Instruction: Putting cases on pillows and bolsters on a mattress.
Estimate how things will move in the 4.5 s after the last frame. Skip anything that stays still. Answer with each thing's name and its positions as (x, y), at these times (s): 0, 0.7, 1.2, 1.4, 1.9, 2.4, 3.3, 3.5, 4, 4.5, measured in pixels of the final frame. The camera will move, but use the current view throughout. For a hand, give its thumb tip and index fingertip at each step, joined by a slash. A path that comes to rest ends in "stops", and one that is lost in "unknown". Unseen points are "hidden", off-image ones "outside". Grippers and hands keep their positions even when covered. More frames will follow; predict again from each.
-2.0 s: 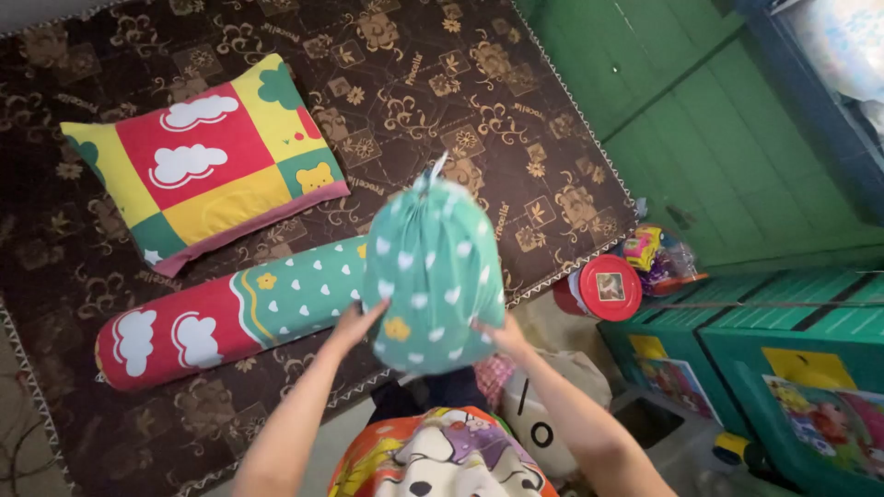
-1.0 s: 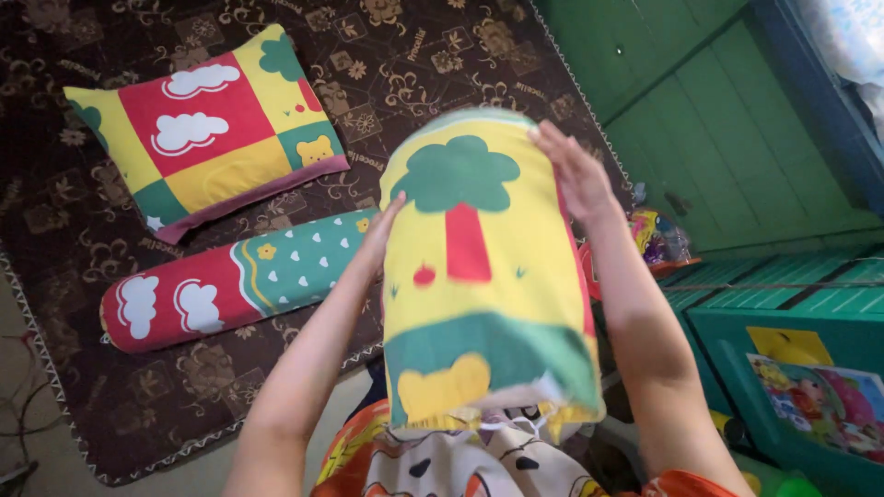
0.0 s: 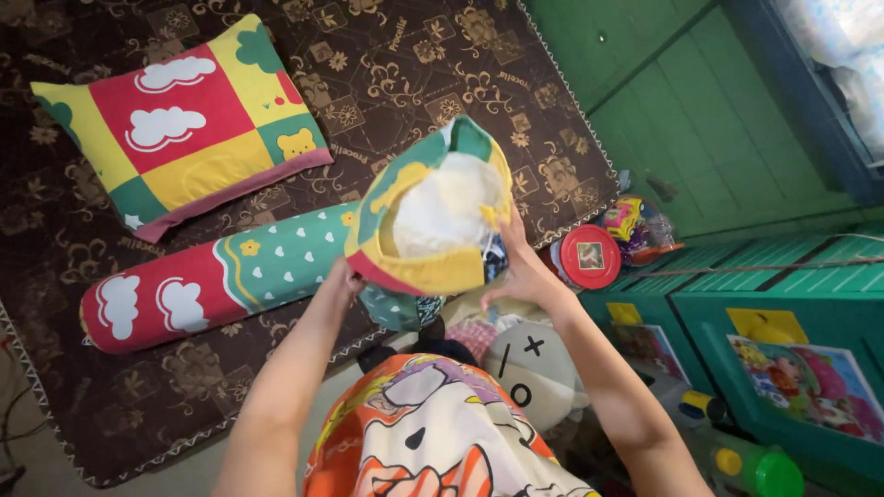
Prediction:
red and green bolster with dark patterned stripe: (431, 228) (421, 232) (411, 245) (421, 246) (395, 244) (402, 266) (383, 283) (385, 274) (390, 260) (380, 258)
left hand: (367, 240)/(377, 239) (357, 243)/(354, 260) (504, 220)/(506, 216) (473, 201)/(468, 199) (395, 166)/(391, 162) (413, 234)/(412, 226) (410, 305)/(410, 303) (405, 253)/(409, 253) (345, 147)/(408, 195) (331, 157)/(397, 196)
right hand: (481, 305)/(505, 211) (509, 236)/(530, 246) (516, 247)/(527, 261) (562, 249)/(563, 276) (587, 314)/(574, 333) (703, 173)/(653, 155) (294, 201)/(331, 207) (352, 195)/(368, 189) (399, 237)/(373, 218) (393, 220)/(384, 208)

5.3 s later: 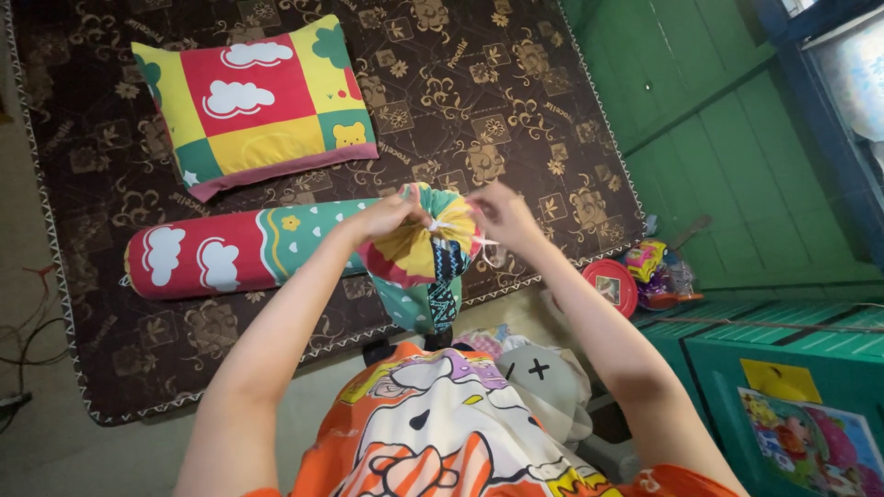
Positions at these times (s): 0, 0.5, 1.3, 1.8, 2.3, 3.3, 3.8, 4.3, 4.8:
red and green bolster with dark patterned stripe: (423, 260) (417, 265) (415, 263) (415, 262) (409, 261) (422, 369) (464, 398) stops
left hand: (414, 185)/(431, 227) (413, 195)/(426, 239) (418, 229)/(415, 220) (427, 189)/(409, 181) (394, 186)/(385, 165) (363, 382)/(399, 322) (398, 455)/(419, 417) (388, 463)/(402, 433) (313, 407)/(322, 382)
right hand: (474, 208)/(474, 206) (434, 240)/(430, 231) (429, 230)/(429, 219) (435, 244)/(435, 189) (431, 247)/(438, 222) (410, 434)/(429, 409) outside outside (431, 438)/(435, 432)

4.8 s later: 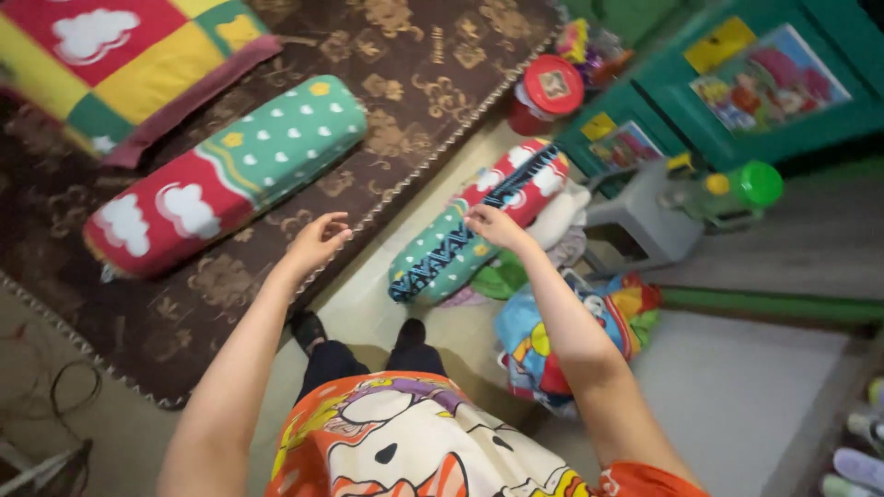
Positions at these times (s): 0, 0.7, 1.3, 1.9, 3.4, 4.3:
red and green bolster with clouds and hearts: (225, 174) (225, 174) (246, 171) (259, 196) (525, 261) (525, 261)
left hand: (349, 233)/(346, 216) (174, 233)/(173, 226) (162, 236)/(120, 246) (155, 268)/(132, 269) (351, 259)/(344, 253) (199, 167)/(185, 162)
right hand: (464, 222)/(464, 220) (327, 198)/(327, 196) (312, 185)/(334, 191) (301, 159)/(297, 161) (521, 246)/(522, 242) (336, 91)/(335, 93)

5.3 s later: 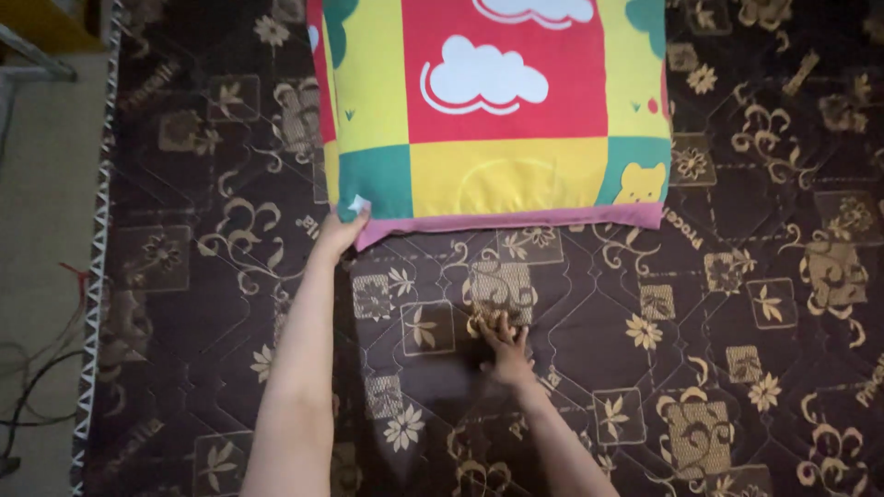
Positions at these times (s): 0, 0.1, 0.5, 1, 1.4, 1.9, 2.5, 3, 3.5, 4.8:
pair of colourful patchwork pillows: (490, 110) (493, 115) (492, 169) (492, 287) (503, 403) outside outside stops
left hand: (369, 208)/(355, 203) (369, 208)/(357, 210) (419, 303)/(402, 308) outside outside unknown
right hand: (484, 371)/(480, 324) (481, 369)/(478, 318) (484, 341)/(500, 308) (583, 467)/(536, 431) outside unknown

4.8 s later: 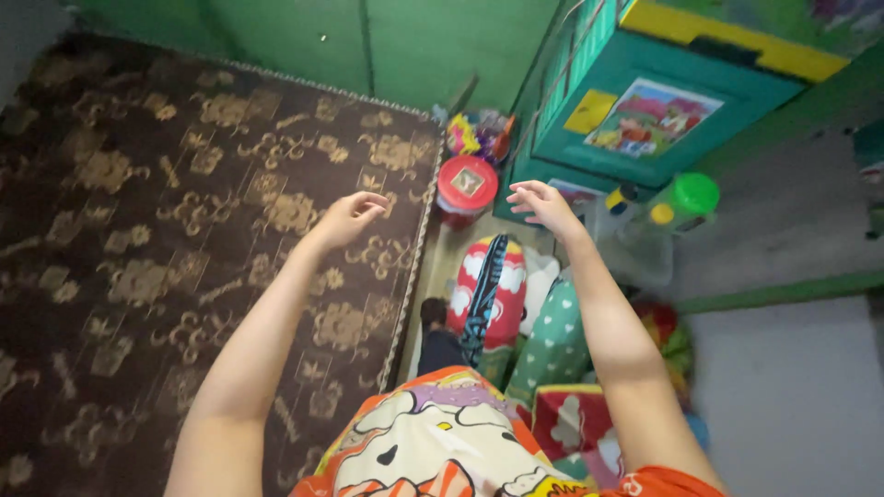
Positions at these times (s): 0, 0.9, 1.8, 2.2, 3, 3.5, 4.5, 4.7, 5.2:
colourful patterned cloth case: hidden outside outside outside outside outside outside (191, 32) (97, 254)
left hand: (380, 210)/(386, 203) outside outside outside outside outside outside (70, 78)/(92, 61) outside
right hand: (520, 190)/(511, 188) outside outside outside outside outside outside outside (164, 229)/(159, 221)

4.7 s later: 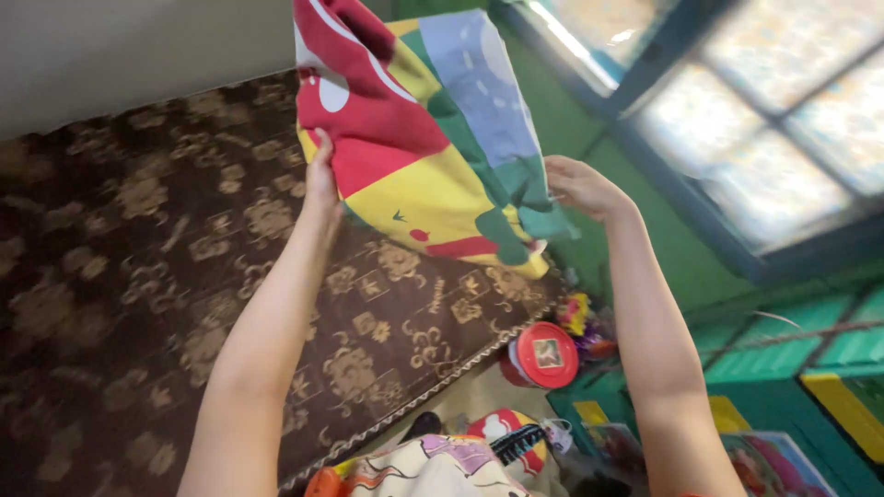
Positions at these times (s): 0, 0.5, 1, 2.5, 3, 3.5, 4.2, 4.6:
colourful patterned cloth case: (421, 145) (222, 237) (207, 365) (144, 290) (89, 357) (135, 393) (62, 377) (89, 405)
left hand: (319, 128)/(346, 122) (80, 220)/(132, 200) (182, 409)/(173, 359) outside (200, 393)/(176, 335) (100, 420)/(120, 406) (48, 327)/(68, 332) (71, 408)/(91, 392)
right hand: (540, 177)/(530, 170) (271, 261)/(279, 246) (220, 240)/(217, 243) (279, 198)/(269, 184) (65, 258)/(52, 225) (209, 233)/(219, 200) (58, 380)/(76, 371) (96, 315)/(101, 299)

